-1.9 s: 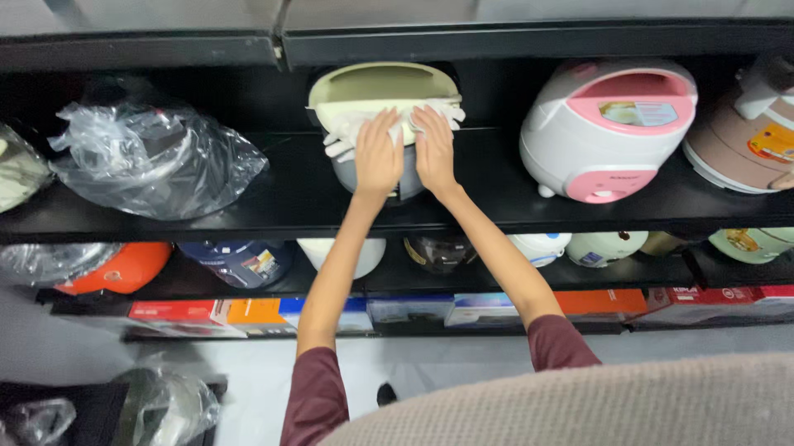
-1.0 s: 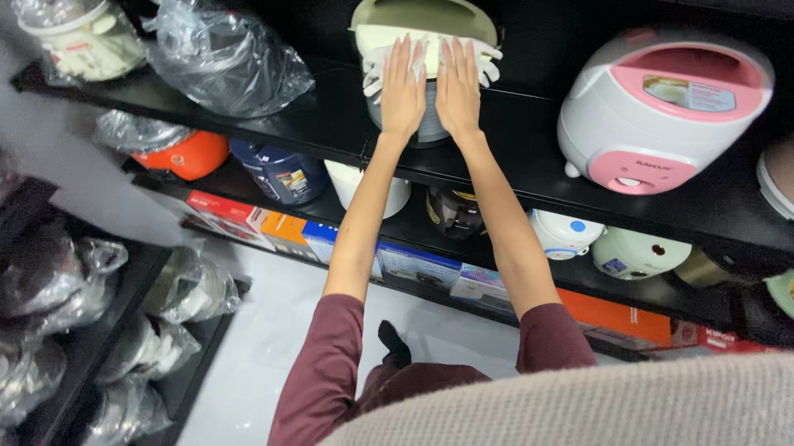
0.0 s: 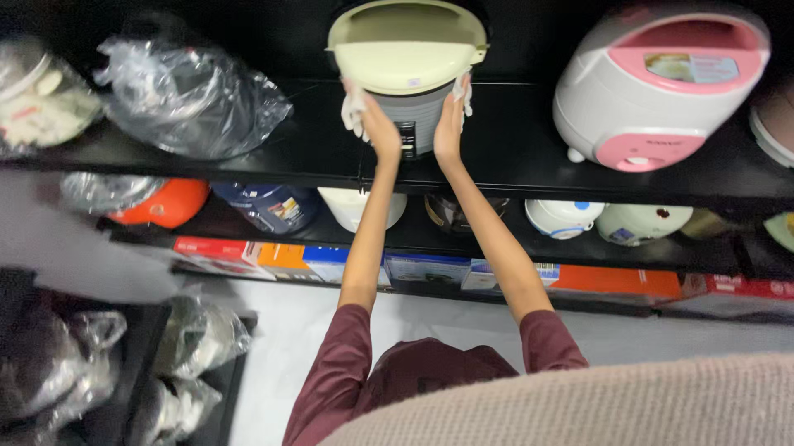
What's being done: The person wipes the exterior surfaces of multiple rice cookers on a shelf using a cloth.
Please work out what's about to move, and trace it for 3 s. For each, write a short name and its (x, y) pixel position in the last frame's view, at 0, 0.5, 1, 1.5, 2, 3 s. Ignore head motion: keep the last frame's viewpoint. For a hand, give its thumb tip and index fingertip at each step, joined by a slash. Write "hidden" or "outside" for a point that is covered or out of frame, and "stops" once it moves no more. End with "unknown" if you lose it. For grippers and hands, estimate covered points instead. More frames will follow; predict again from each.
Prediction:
white cloth glove: (354, 110) (372, 140) (366, 146) (372, 147) (380, 243) (302, 287)
white cloth glove: (464, 94) (434, 134) (434, 139) (428, 138) (429, 253) (364, 284)
left hand: (372, 100)/(358, 88) (382, 135)/(365, 121) (375, 131)/(355, 123) (386, 138)/(367, 127) (359, 235)/(373, 225) (283, 280)/(294, 268)
right hand: (451, 97)/(465, 79) (424, 137)/(435, 121) (426, 131)/(435, 113) (427, 141)/(428, 129) (452, 239)/(435, 231) (376, 273)/(361, 269)

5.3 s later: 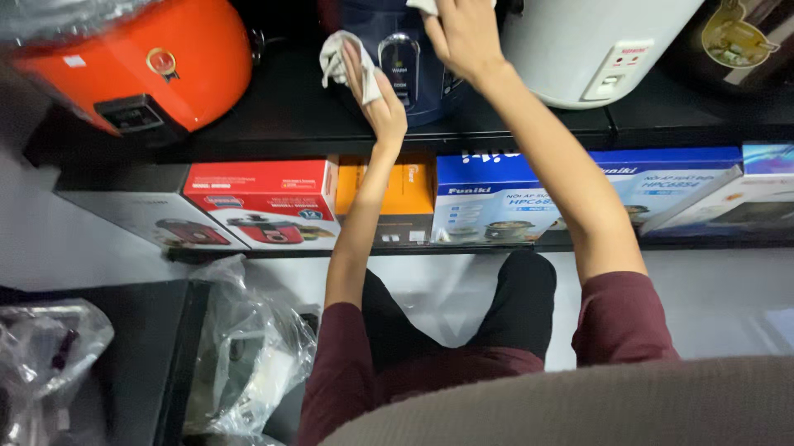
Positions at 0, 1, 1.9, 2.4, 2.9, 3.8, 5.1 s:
white cloth glove: (345, 62) (381, 58) (394, 6) (348, 85) (356, 90) (334, 11) (375, 120)
white cloth glove: (428, 5) (460, 78) (454, 79) (453, 77) (429, 4) (463, 4) (409, 7)
left hand: (377, 72)/(348, 47) (412, 73)/(393, 40) (406, 35)/outside (379, 94)/(352, 78) (386, 95)/(359, 75) (375, 16)/outside (405, 111)/(374, 103)
right hand: (426, 19)/(431, 3) (426, 113)/(432, 77) (427, 112)/(427, 78) (430, 109)/(433, 74) (398, 54)/(389, 4) (424, 35)/outside (404, 51)/(381, 11)

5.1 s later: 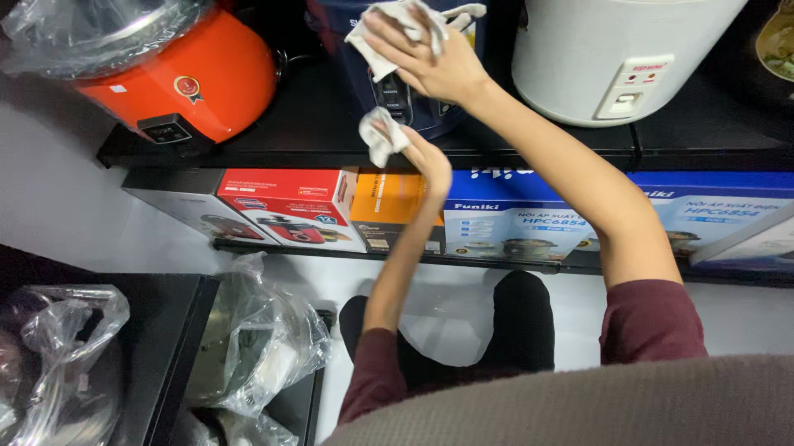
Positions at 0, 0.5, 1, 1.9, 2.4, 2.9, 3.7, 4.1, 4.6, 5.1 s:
white cloth glove: (380, 135) (334, 70) (352, 111) (366, 93) (333, 65) (337, 91) (350, 99) (402, 16) (346, 78) (346, 95)
white cloth glove: (403, 30) (467, 82) (488, 62) (457, 102) (458, 99) (454, 99) (457, 96) (465, 96) (451, 71) (483, 22)
left hand: (409, 128)/(380, 119) (362, 80)/(339, 60) (367, 117)/(361, 108) (397, 114)/(382, 82) (361, 80)/(339, 49) (347, 101)/(346, 92) (379, 112)/(362, 95) (414, 51)/(416, 10) (370, 91)/(349, 71) (369, 105)/(366, 97)
right hand: (401, 72)/(373, 36) (432, 100)/(445, 63) (462, 68)/(496, 43) (420, 133)/(428, 98) (429, 131)/(429, 96) (435, 124)/(431, 94) (430, 123)/(439, 87) (440, 123)/(440, 89) (426, 100)/(427, 62) (450, 47)/(475, 6)

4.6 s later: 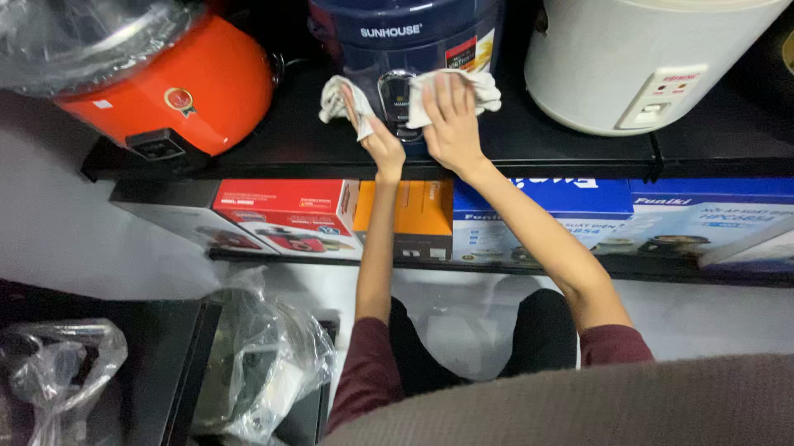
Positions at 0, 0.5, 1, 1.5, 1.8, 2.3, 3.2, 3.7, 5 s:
white cloth glove: (344, 102) (342, 118) (333, 115) (335, 112) (368, 116) (351, 114) (351, 103) (320, 56) outside
white cloth glove: (453, 94) (488, 46) (424, 105) (406, 81) (396, 39) (451, 61) (439, 54) (484, 35) outside
left hand: (369, 115)/(346, 95) (366, 128)/(362, 119) (355, 126)/(350, 115) (348, 123)/(344, 110) (396, 126)/(380, 98) (376, 123)/(355, 104) (388, 106)/(369, 91) (361, 76)/(338, 53) (644, 6)/outside
right hand: (427, 124)/(429, 86) (454, 71)/(480, 30) (401, 135)/(395, 100) (385, 121)/(361, 88) (389, 76)/(362, 40) (421, 94)/(420, 52) (419, 97)/(402, 60) (443, 66)/(456, 21) (780, 15)/outside

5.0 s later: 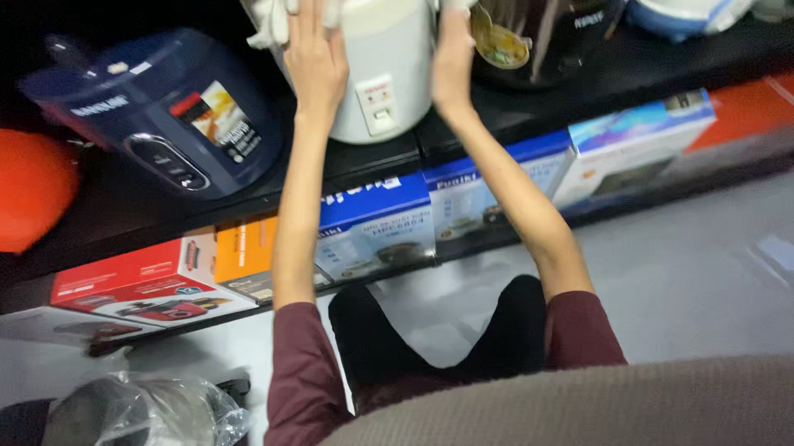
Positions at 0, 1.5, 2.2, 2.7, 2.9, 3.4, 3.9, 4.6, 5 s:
white cloth glove: (283, 19) (288, 41) outside outside (325, 6) (350, 117) (344, 124) (347, 125) (303, 43)
white cloth glove: (454, 5) outside outside outside outside (414, 83) (356, 67) (436, 76) (444, 94)
left hand: (339, 32)/outside (328, 50)/(292, 27) outside outside (373, 29)/outside (381, 134)/(380, 103) (372, 126)/(354, 101) (369, 129)/(359, 105) (343, 40)/(311, 10)
right hand: (445, 20)/outside outside outside outside (384, 28)/outside (398, 117)/(392, 79) (342, 112)/(317, 71) (412, 89)/(428, 63) (403, 118)/(424, 83)

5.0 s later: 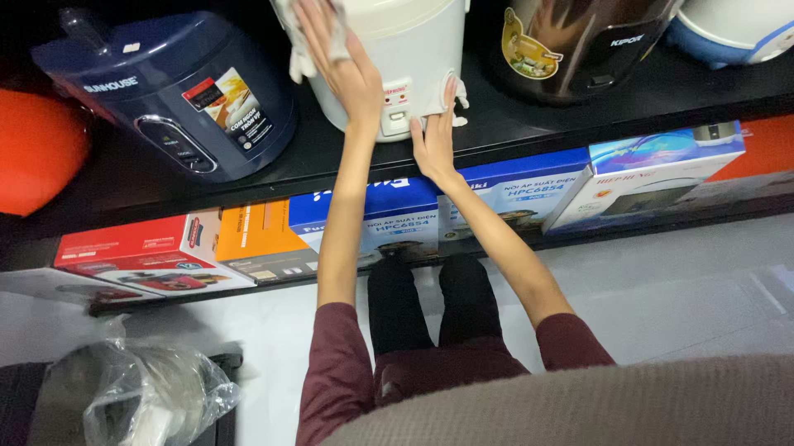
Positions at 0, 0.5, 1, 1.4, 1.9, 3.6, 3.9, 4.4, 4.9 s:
white cloth glove: (313, 33) (351, 139) (333, 69) (305, 62) (356, 129) (305, 10) (358, 91) (354, 99) (287, 41)
white cloth glove: (455, 98) (453, 95) (421, 61) (465, 39) (404, 78) (426, 7) (428, 73) (417, 79) hidden
left hand: (354, 34)/(324, 1) (373, 138)/(355, 127) (368, 83)/(355, 48) (350, 71)/(316, 40) (379, 134)/(367, 110) (350, 17)/outside (396, 107)/(395, 75) (384, 109)/(374, 76) (321, 51)/(318, 39)
right hand: (412, 119)/(437, 85) (421, 116)/(440, 84) (384, 109)/(378, 75) (420, 60)/(437, 24) (377, 114)/(377, 77) (392, 22)/outside (399, 107)/(415, 57) (393, 113)/(398, 84) unknown

